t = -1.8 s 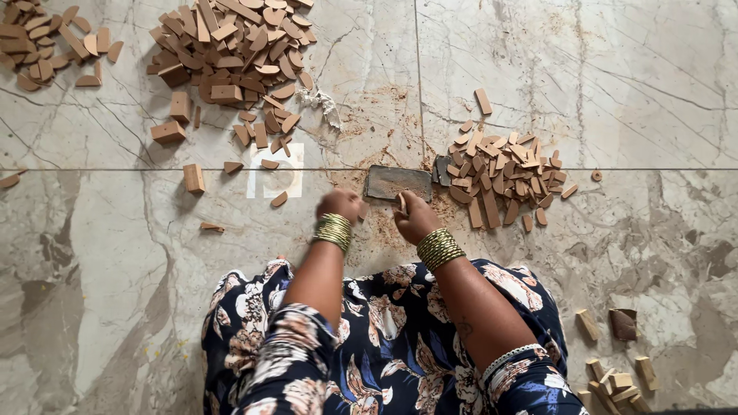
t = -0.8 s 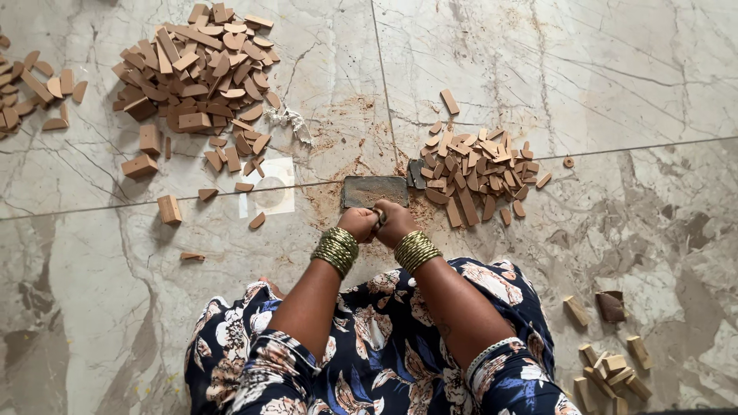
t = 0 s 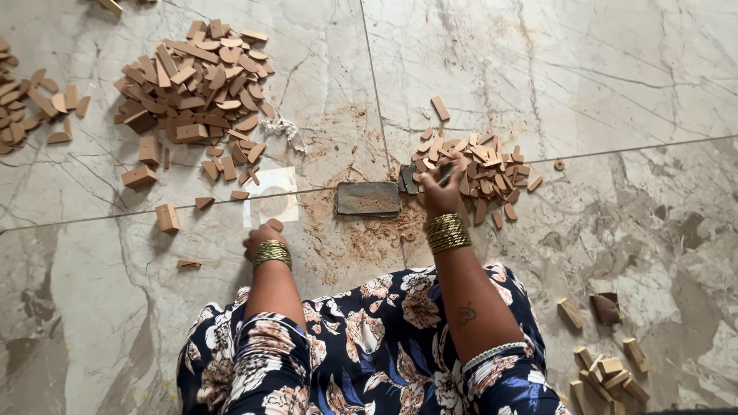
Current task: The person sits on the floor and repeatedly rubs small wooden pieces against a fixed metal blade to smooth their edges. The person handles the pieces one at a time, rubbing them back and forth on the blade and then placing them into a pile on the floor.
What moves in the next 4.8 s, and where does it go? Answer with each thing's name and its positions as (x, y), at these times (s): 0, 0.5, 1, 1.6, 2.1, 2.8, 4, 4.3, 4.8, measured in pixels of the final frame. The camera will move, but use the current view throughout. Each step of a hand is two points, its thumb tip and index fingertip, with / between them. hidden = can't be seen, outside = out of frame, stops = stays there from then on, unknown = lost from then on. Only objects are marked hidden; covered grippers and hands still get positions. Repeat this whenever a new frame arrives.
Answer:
small half-round wooden piece: (274, 224) (276, 224) (310, 201) (347, 230) (346, 231) (326, 237) (341, 241) (325, 232) (342, 229)
small folded sandpaper: (444, 173) (422, 176) (390, 203) hidden hidden hidden (393, 239) (394, 249) (408, 223)
left hand: (277, 234)/(266, 229) (272, 218)/(260, 216) (313, 199)/(312, 191) (362, 227)/(361, 224) (363, 213)/(369, 209) (343, 201)/(344, 199) (360, 221)/(342, 187) (348, 216)/(337, 192) (356, 213)/(365, 221)
right hand: (425, 174)/(458, 155) (403, 183)/(413, 161) (389, 219)/(385, 203) (374, 231)/(355, 213) (378, 239)/(366, 205) (368, 215)/(360, 198) (390, 253)/(384, 224) (391, 261)/(385, 235) (395, 243)/(393, 216)

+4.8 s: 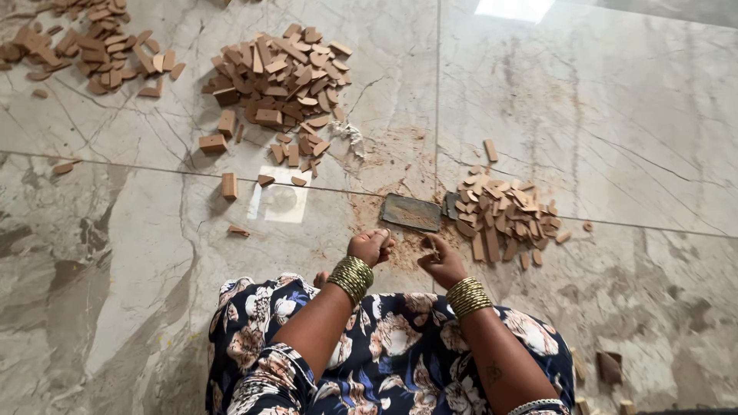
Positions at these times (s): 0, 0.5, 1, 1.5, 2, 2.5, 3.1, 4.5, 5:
small half-round wooden piece: (379, 235) (385, 251) (398, 260) (401, 262) (404, 264) (389, 262) hidden hidden (382, 252)
small folded sandpaper: (432, 247) hidden hidden hidden hidden hidden hidden hidden (402, 252)
left hand: (388, 226)/(394, 235) (393, 247)/(394, 249) (394, 254)/(398, 260) (396, 256)/(402, 263) (399, 259)/(404, 266) (391, 258)/(396, 267) (384, 263)/(388, 267) (386, 265)/(392, 267) (382, 254)/(383, 254)
right hand: (416, 261)/(420, 237) (416, 265)/(412, 233) (424, 273)/(409, 237) (418, 274)/(406, 236) (416, 269)/(403, 236) (406, 274)/(389, 245) (392, 277)/(382, 247) (390, 275)/(378, 244) (395, 248)/(391, 238)

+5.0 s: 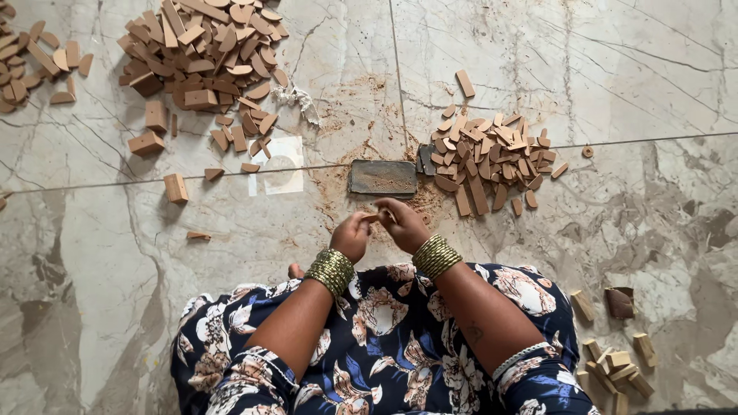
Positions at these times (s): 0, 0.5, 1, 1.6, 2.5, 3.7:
thin wooden wedge piece: (198, 235) (198, 235) (266, 226) (339, 216) hidden (374, 211)
small folded sandpaper: (389, 216) (478, 173) (460, 169) (402, 191) hidden (385, 214)
left hand: (369, 221)/(371, 220) (263, 172)/(256, 174) (228, 214)/(226, 217) (336, 195)/(343, 193) (369, 203)/(387, 199) (378, 207)/(382, 200)
right hand: (379, 213)/(374, 203) (468, 165)/(477, 154) (451, 173)/(456, 157) (392, 193)/(392, 176) (383, 241)/(373, 204) (384, 218)/(381, 201)

